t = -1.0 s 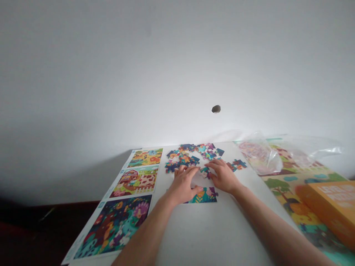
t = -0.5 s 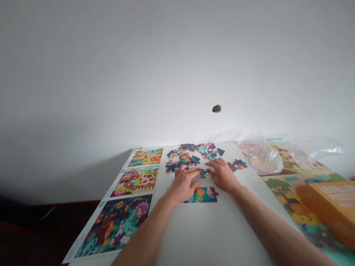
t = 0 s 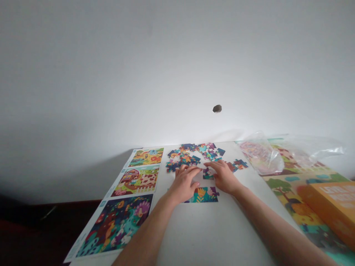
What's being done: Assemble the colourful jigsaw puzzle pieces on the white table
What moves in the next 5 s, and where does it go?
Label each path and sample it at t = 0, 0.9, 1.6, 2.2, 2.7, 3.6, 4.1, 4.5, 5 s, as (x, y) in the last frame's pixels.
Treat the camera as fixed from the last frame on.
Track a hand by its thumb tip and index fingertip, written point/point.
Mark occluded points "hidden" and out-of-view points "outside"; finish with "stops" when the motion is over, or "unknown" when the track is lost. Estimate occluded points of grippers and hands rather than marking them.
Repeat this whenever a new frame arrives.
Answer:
joined strip of jigsaw pieces: (196, 195) (187, 188) (186, 188) (184, 187) (184, 187) (183, 188) stops
purple and white jigsaw piece: (209, 174) (213, 177) (211, 182) (211, 184) stops
left hand: (197, 183)/(203, 170) (192, 183)/(202, 181) (203, 193)/(203, 182) (200, 192)/(204, 182) (201, 194)/(204, 181) (205, 195)/(204, 183) (208, 195)/(206, 183) (211, 191)/(208, 177) (212, 192)/(208, 182)
right hand: (217, 175)/(205, 165) (216, 171)/(210, 170) (210, 192)/(205, 179) (207, 193)/(206, 182) (206, 194)/(207, 183) (208, 194)/(206, 173) (204, 185)/(209, 181) (208, 180)/(209, 181) (215, 168)/(212, 170)

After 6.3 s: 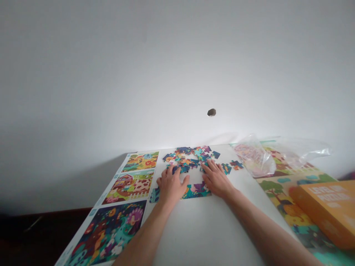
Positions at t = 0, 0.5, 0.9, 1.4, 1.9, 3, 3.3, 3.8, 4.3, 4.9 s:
teal and orange jigsaw piece: hidden hidden hidden hidden hidden hidden hidden (174, 167) (197, 173) (206, 168)
left hand: (187, 176)/(182, 168) (190, 178)/(195, 172) (187, 176)/(187, 172) (188, 179)/(192, 172) (191, 178)/(187, 166) (185, 172)/(181, 169) (180, 172)/(177, 167) (173, 172)/(172, 162) (194, 176)/(197, 167) (199, 196)/(197, 188)
right hand: (205, 175)/(201, 165) (201, 176)/(197, 166) (204, 174)/(202, 167) (203, 176)/(199, 168) (199, 178)/(195, 171) (200, 178)/(197, 172) (198, 182)/(196, 178) (198, 181)/(196, 173) (202, 173)/(201, 172) (209, 164)/(210, 166)

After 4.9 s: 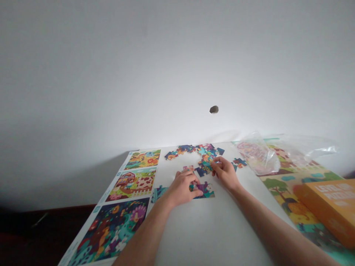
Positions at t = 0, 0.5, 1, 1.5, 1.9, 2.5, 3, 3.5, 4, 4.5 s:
teal and orange jigsaw piece: (208, 166) (209, 175) (205, 179) (202, 177) (184, 171) hidden hidden hidden hidden hidden
bright turquoise jigsaw piece: hidden hidden hidden hidden hidden hidden hidden (201, 153) (192, 162) (187, 164)
left hand: (201, 194)/(199, 186) (201, 195)/(199, 185) (200, 184)/(199, 184) (201, 182)/(200, 181) (178, 170)/(182, 166) (191, 176)/(192, 169) (195, 180)/(197, 171) (194, 180)/(196, 172) (187, 168)/(185, 158) (184, 167)/(183, 166)
right hand: (211, 162)/(212, 164) (208, 170)/(206, 171) (206, 174)/(204, 174) (205, 173)/(203, 171) (206, 173)/(203, 173) (203, 175)/(202, 165) (204, 170)/(199, 165) (202, 155)/(201, 151) (196, 156)/(194, 156) (193, 164)/(190, 160)

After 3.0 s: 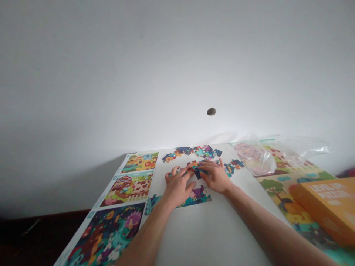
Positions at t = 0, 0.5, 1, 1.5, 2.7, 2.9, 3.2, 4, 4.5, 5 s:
bright turquoise jigsaw piece: hidden (199, 154) (190, 164) (185, 166) (175, 163) (169, 164) (170, 166) hidden hidden hidden
left hand: (193, 182)/(195, 173) (192, 182)/(194, 174) (186, 170)/(183, 160) (182, 169)/(182, 168) (170, 165)/(171, 168) (169, 168)/(167, 166) (172, 172)/(167, 163) (183, 176)/(186, 171) stops
right hand: (202, 172)/(198, 166) (201, 156)/(200, 152) (194, 157)/(192, 158) (191, 166)/(188, 162) (198, 158)/(193, 154) (198, 157)/(194, 153) (199, 159)/(198, 156) (186, 164)/(186, 164) (186, 164)/(182, 158) (187, 161)/(187, 162)

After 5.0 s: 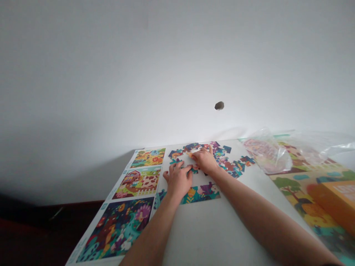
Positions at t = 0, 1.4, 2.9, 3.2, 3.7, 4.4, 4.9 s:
left hand: (190, 172)/(193, 167) (198, 178)/(201, 165) (196, 177)/(197, 165) (196, 178)/(198, 166) (200, 179)/(205, 168) (206, 186)/(206, 169) (203, 179)/(203, 168)
right hand: (194, 157)/(194, 159) (210, 170)/(208, 163) (198, 174)/(210, 162) (199, 172)/(209, 161) (227, 164)/(223, 154) (222, 161)/(223, 153) (221, 152)/(222, 152)

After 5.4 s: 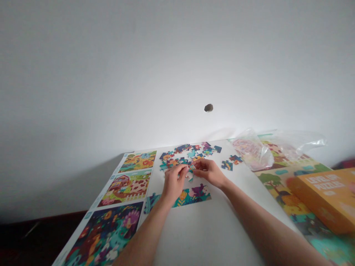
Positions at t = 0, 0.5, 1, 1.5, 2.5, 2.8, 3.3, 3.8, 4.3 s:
green and white edge jigsaw piece: (190, 172) (200, 179) (213, 190) (215, 192) (217, 190) (218, 191) (217, 192) (217, 193) (217, 195)
left hand: (187, 168)/(188, 168) (195, 182)/(198, 180) (199, 191)/(201, 187) stops
right hand: (193, 172)/(192, 168) (202, 180)/(200, 178) (212, 185)/(215, 185) (214, 187)/(222, 188) (214, 187)/(220, 184) (214, 187)/(220, 184) (213, 189)/(220, 183) (208, 191)/(216, 188) (208, 193)/(217, 192)

